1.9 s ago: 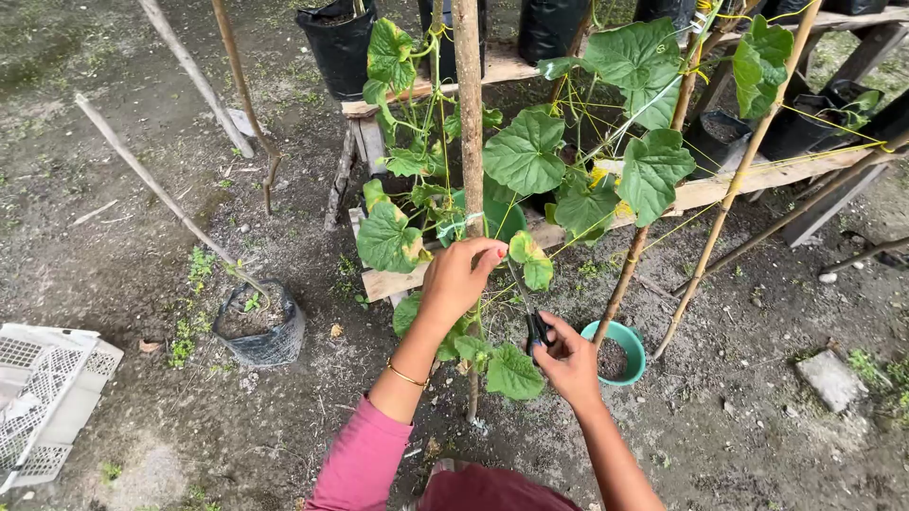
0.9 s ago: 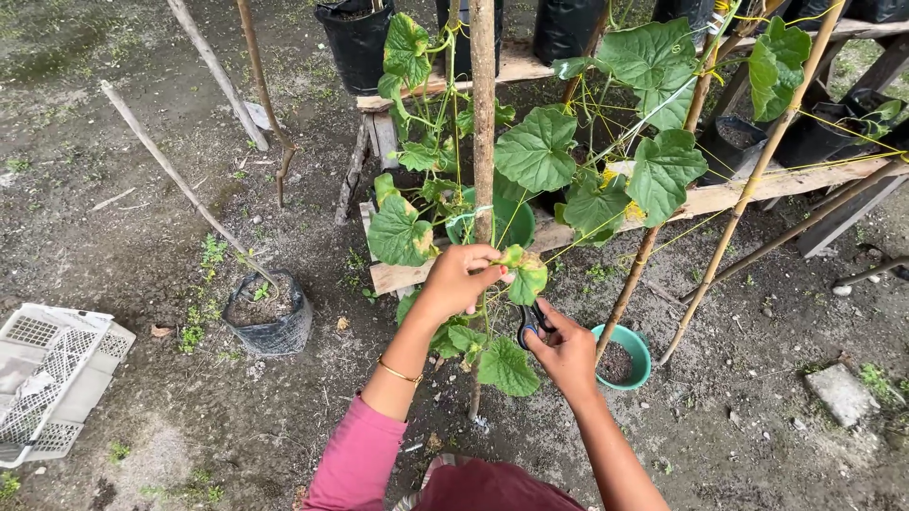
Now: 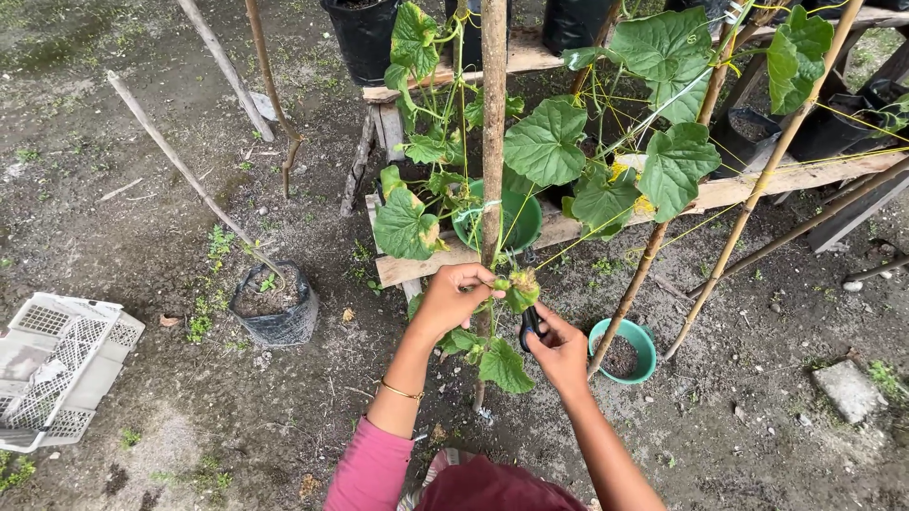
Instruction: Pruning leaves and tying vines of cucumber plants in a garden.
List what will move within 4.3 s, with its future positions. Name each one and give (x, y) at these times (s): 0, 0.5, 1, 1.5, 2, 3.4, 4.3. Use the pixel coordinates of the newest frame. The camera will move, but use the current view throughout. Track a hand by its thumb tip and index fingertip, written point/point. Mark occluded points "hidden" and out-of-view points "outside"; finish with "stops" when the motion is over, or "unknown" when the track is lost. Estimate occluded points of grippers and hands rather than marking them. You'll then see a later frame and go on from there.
black-handled scissors: (530, 322) (528, 317) (559, 309) (465, 364) (365, 333) (433, 186) (466, 100)
small yellow-blotched leaf: (521, 290) (534, 289) (413, 236) (357, 288) (313, 410) hidden hidden
large yellow-edged leaf: (415, 40) (415, 40) (415, 40) (415, 40) (415, 40) (415, 40) outside
left hand: (490, 288)/(496, 287) (515, 288)/(522, 285) (392, 265)/(396, 252) (357, 304)/(358, 283) (319, 299)/(344, 291) (401, 184)/(412, 185) (436, 37)/(437, 36)
right hand: (526, 333)/(534, 302) (523, 328)/(518, 317) (550, 327)/(547, 314) (468, 387)/(470, 350) (358, 357)/(358, 342) (423, 197)/(426, 193) (460, 106)/(458, 111)

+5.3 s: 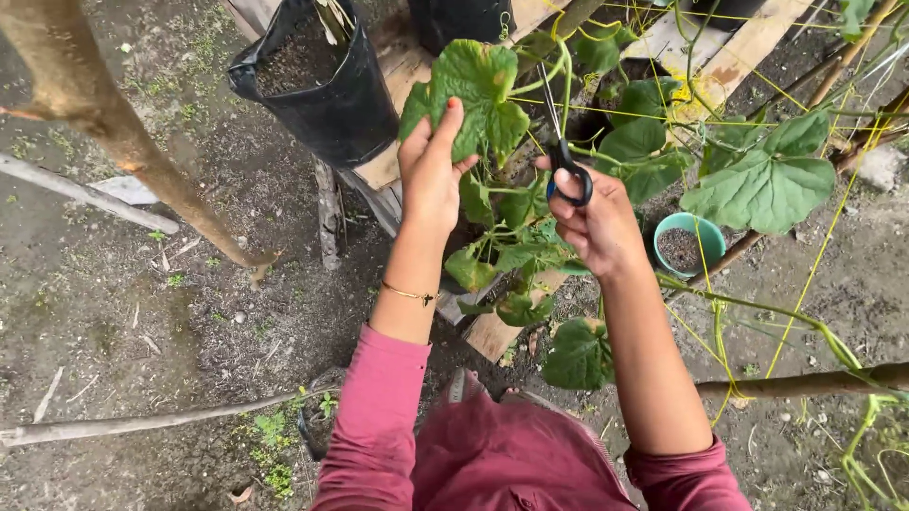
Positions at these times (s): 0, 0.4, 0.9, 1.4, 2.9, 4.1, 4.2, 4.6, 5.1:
black-handled scissors: (561, 149) (525, 206) (514, 233) (454, 259) (458, 218) (457, 221) (460, 223) (464, 238) (506, 310)
large yellow-edged leaf: (477, 97) (403, 157) (449, 288) (394, 308) hidden hidden hidden hidden hidden
rounded green leaf with pale spot: (416, 111) (416, 111) (416, 111) (416, 111) (401, 183) (364, 181) (369, 182) (369, 191) (437, 242)
left hand: (453, 108)/(461, 107) (372, 156)/(375, 150) (443, 276)/(431, 256) (407, 298)/(393, 284) (406, 184)/(414, 182) (438, 190)/(436, 179) (438, 192)/(437, 181) (427, 209)/(428, 205) (450, 235)/(448, 225)
right hand: (562, 173)/(541, 166) (534, 224)/(509, 217) (524, 251)/(505, 247) (460, 278)/(448, 275) (463, 217)/(445, 221) (453, 228)/(457, 231) (457, 227)/(455, 229) (460, 249)/(456, 246) (506, 338)/(496, 322)

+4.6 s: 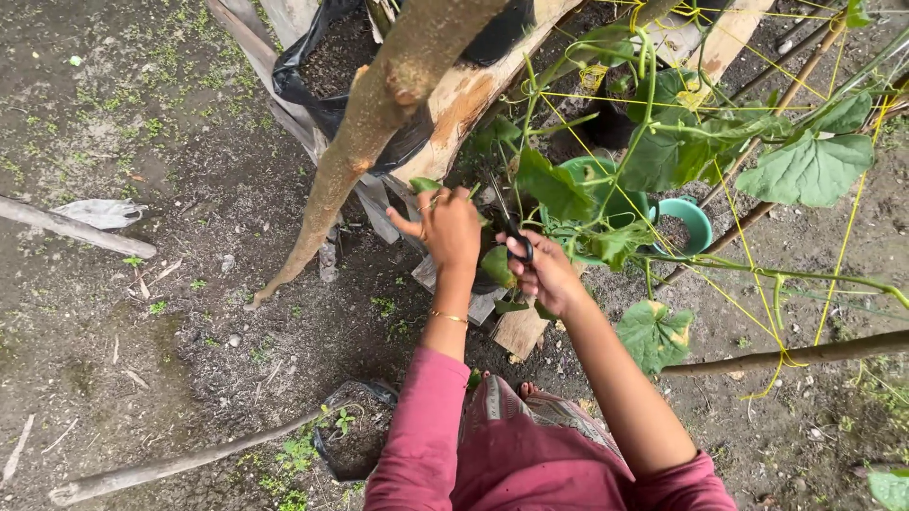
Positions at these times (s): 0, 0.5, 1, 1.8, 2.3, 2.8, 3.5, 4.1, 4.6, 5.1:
black-handled scissors: (511, 230) (566, 297) (580, 327) (559, 282) (550, 270) (546, 266) (559, 268) (553, 295) (553, 331) (562, 354)
rounded green leaf with pale spot: (426, 186) (515, 231) hidden hidden hidden hidden hidden hidden hidden hidden
small yellow-green leaf: (497, 265) (497, 265) (497, 265) (523, 273) (519, 264) (518, 264) (517, 255) (531, 273) (530, 311) (506, 370)
left hand: (467, 203)/(467, 200) (501, 228)/(497, 218) (499, 251)/(492, 230) (521, 268)/(499, 258) (497, 258)/(500, 259) (496, 257)/(497, 260) (513, 260)/(500, 254) (526, 273)/(517, 236) (506, 310)/(518, 274) (495, 365)/(488, 341)
right hand: (510, 241)/(501, 239) (572, 324)/(554, 310) (584, 342)/(567, 336) (553, 278)/(547, 287) (544, 262)/(537, 272) (541, 264)/(537, 267) (559, 268)/(546, 265) (552, 307)/(543, 302) (556, 348)/(542, 339) (569, 364)/(548, 361)

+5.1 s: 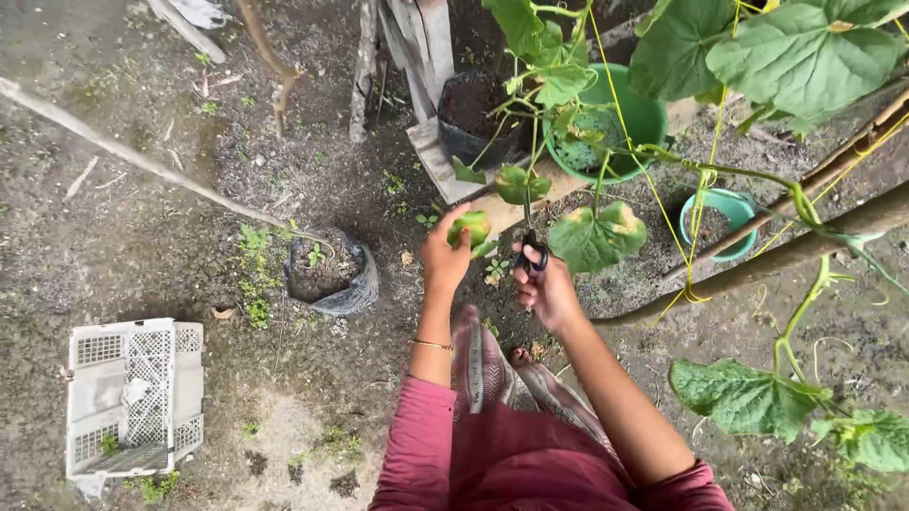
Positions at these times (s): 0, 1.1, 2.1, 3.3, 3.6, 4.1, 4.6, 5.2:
black-handled scissors: (530, 241) (600, 235) (549, 229) (553, 192) (539, 204) (508, 218) (538, 207) (515, 182)
large leaf with brown patches: (596, 236) (535, 214) (473, 236) hidden hidden hidden hidden hidden
dark green brown-edged leaf: (521, 185) (521, 185) (521, 185) (525, 168) (491, 215) hidden hidden hidden
small dark green leaf: (467, 172) (467, 172) (467, 172) (467, 172) (467, 172) (467, 172) (485, 185) (492, 178)
left hand: (466, 231)/(467, 203) (528, 217)/(509, 211) (470, 239)/(452, 223) (507, 196)/(504, 188) (482, 224)/(476, 218) (461, 229)/(435, 189) (477, 187)/(483, 189) (484, 176)/(488, 170)
right hand: (530, 248)/(516, 247) (600, 241)/(584, 243) (547, 235)/(535, 233) (545, 193)/(544, 200) (531, 206)/(532, 212) (500, 219)/(503, 226) (526, 201)/(524, 207) (501, 173)/(509, 184)

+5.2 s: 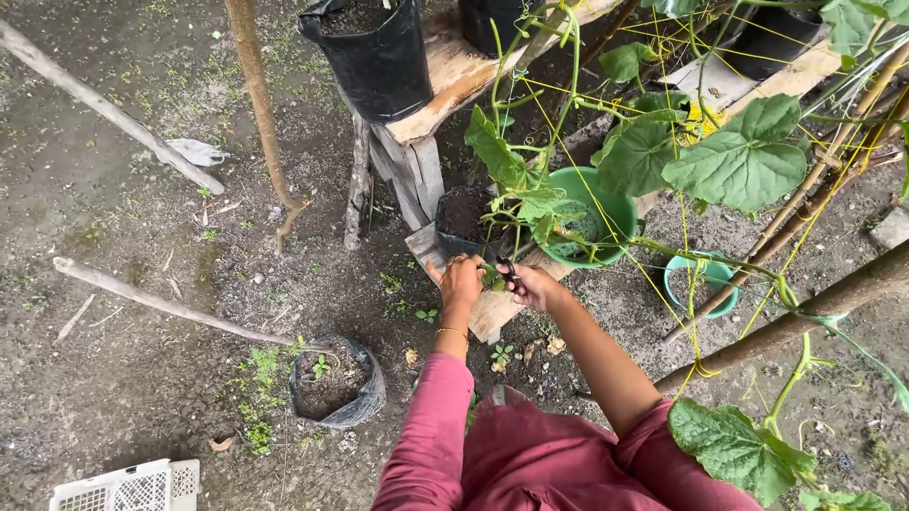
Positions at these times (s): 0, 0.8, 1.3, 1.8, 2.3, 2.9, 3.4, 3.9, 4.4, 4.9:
black-handled scissors: (511, 273) (533, 283) (562, 294) (538, 274) (530, 279) (531, 283) (538, 287) (552, 295) (556, 299) (550, 270)
small wilted yellowish leaf: (521, 279) (513, 285) (541, 289) (512, 299) (503, 297) (498, 301) (474, 352) hidden hidden hidden
small withered sprig: hidden hidden hidden hidden hidden hidden hidden hidden (523, 240) (521, 260)
left hand: (481, 271)/(484, 265) (514, 291)/(502, 265) (545, 263)/(540, 263) (512, 275)/(506, 278) (503, 274)/(495, 275) (497, 271)/(491, 276) (480, 338)/(462, 333) (555, 241)/(551, 225) (526, 235)/(526, 231) (511, 260)/(519, 252)
right hand: (497, 266)/(506, 275) (539, 276)/(522, 290) (563, 286)/(551, 292) (537, 276)/(539, 275) (531, 281)/(522, 278) (523, 278)/(518, 280) (533, 287)/(530, 290) (554, 307)/(554, 295) (558, 316)/(557, 296) (555, 263)/(536, 273)

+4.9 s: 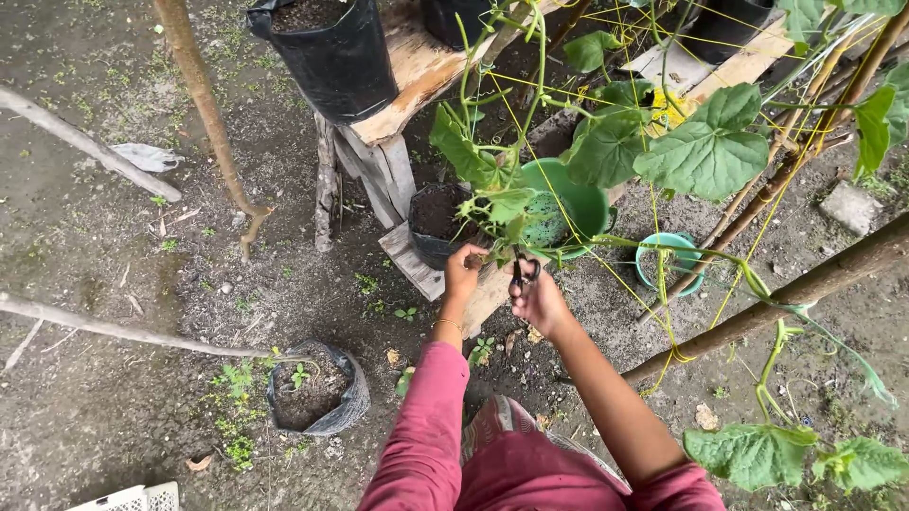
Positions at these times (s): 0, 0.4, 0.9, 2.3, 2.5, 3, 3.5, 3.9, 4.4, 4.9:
black-handled scissors: (518, 267) (506, 247) (500, 257) (522, 288) (520, 280) (513, 271) (514, 263) (523, 275) (508, 256) (487, 248)
small withered sprig: (491, 257) (482, 253) (480, 257) (503, 258) (498, 269) (437, 337) hidden hidden hidden hidden
left hand: (481, 258)/(488, 249) (483, 255)/(485, 249) (478, 254)/(480, 247) (498, 237)/(494, 239) (493, 252)/(489, 255) (442, 313)/(431, 321) (476, 210)/(486, 203) (512, 178)/(506, 167) (481, 206)/(473, 195) (456, 223)/(460, 219)
right hand: (523, 260)/(506, 271) (510, 234)/(489, 246) (496, 253)/(489, 264) (521, 299)/(514, 292) (518, 287)/(513, 281) (510, 274)/(502, 273) (507, 262)/(505, 268) (522, 280)/(513, 274) (504, 261)/(493, 262) (491, 237)/(476, 250)

